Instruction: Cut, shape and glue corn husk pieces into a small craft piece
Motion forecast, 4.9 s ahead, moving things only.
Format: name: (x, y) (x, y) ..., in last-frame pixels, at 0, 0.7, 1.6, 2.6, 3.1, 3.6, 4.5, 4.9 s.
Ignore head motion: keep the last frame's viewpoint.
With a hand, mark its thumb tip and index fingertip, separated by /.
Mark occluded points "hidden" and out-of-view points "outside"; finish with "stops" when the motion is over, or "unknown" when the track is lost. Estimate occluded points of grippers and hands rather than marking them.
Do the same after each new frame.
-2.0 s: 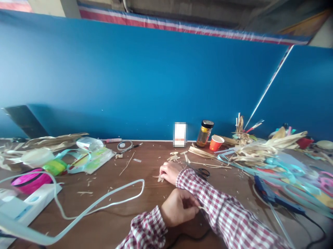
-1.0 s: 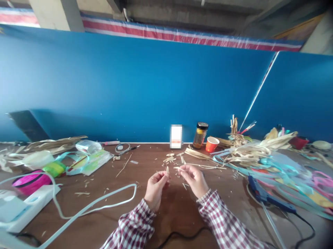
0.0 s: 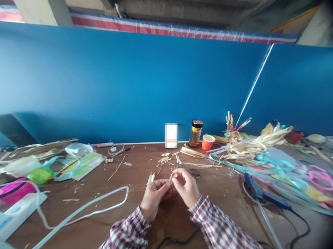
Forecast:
right hand: (175, 178)/(174, 173) (172, 181)/(172, 174) (172, 181)/(170, 181) (173, 180)/(171, 179) stops

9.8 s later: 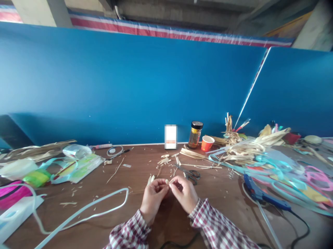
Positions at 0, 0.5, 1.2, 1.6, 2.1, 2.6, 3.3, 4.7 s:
left hand: (171, 185)/(168, 183) (171, 185)/(168, 183) (172, 185)/(171, 186) (172, 185)/(172, 190) stops

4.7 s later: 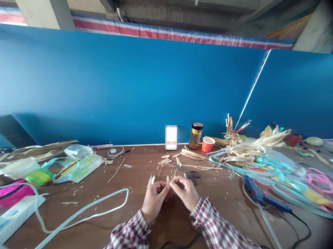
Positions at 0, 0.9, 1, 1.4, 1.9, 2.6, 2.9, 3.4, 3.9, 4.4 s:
left hand: (171, 184)/(171, 191) (171, 184)/(171, 190) (171, 184)/(171, 190) (171, 184)/(171, 190) (171, 184)/(171, 190) (171, 184)/(170, 190) (171, 184)/(170, 190) (172, 185)/(171, 190) (173, 185)/(172, 189) (169, 182)/(167, 185)

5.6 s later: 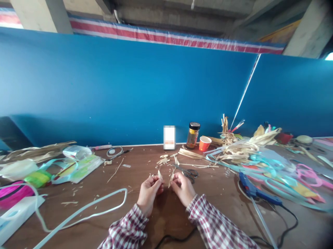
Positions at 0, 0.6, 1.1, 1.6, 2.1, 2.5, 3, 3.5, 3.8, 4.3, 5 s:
pointed corn husk piece: (171, 180) (168, 185) (169, 187) stops
blue hot glue gun: (250, 188) (250, 188) (250, 188) (250, 188) (250, 188) (250, 188) (249, 188) (258, 182) (257, 179) (256, 173) (271, 175)
thin tape ring: (247, 190) (247, 190) (247, 190) (247, 190) (247, 190) (247, 190) (247, 190) (252, 183) (247, 180) (240, 174) (230, 171)
right hand: (171, 181)/(171, 180) (175, 183)/(168, 183) (177, 183)/(169, 176) (176, 184)/(169, 176) (172, 189)/(168, 192) (202, 203)/(194, 197) (271, 198)/(257, 188) (273, 195)/(265, 186) unknown

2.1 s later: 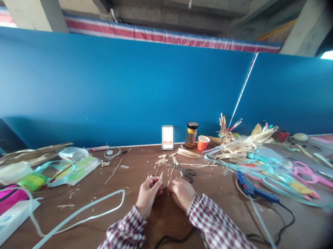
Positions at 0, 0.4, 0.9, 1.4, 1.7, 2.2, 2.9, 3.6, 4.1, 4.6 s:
blue hot glue gun: (248, 186) (248, 186) (247, 186) (255, 180) (255, 177) (253, 172) (268, 173) (239, 172) (226, 171) (258, 193)
thin tape ring: (245, 188) (245, 188) (245, 188) (249, 182) (245, 179) (238, 173) (228, 170) hidden hidden (249, 193)
right hand: (170, 189)/(167, 193) (200, 203)/(192, 197) (268, 196)/(255, 186) (270, 193)/(262, 184) unknown

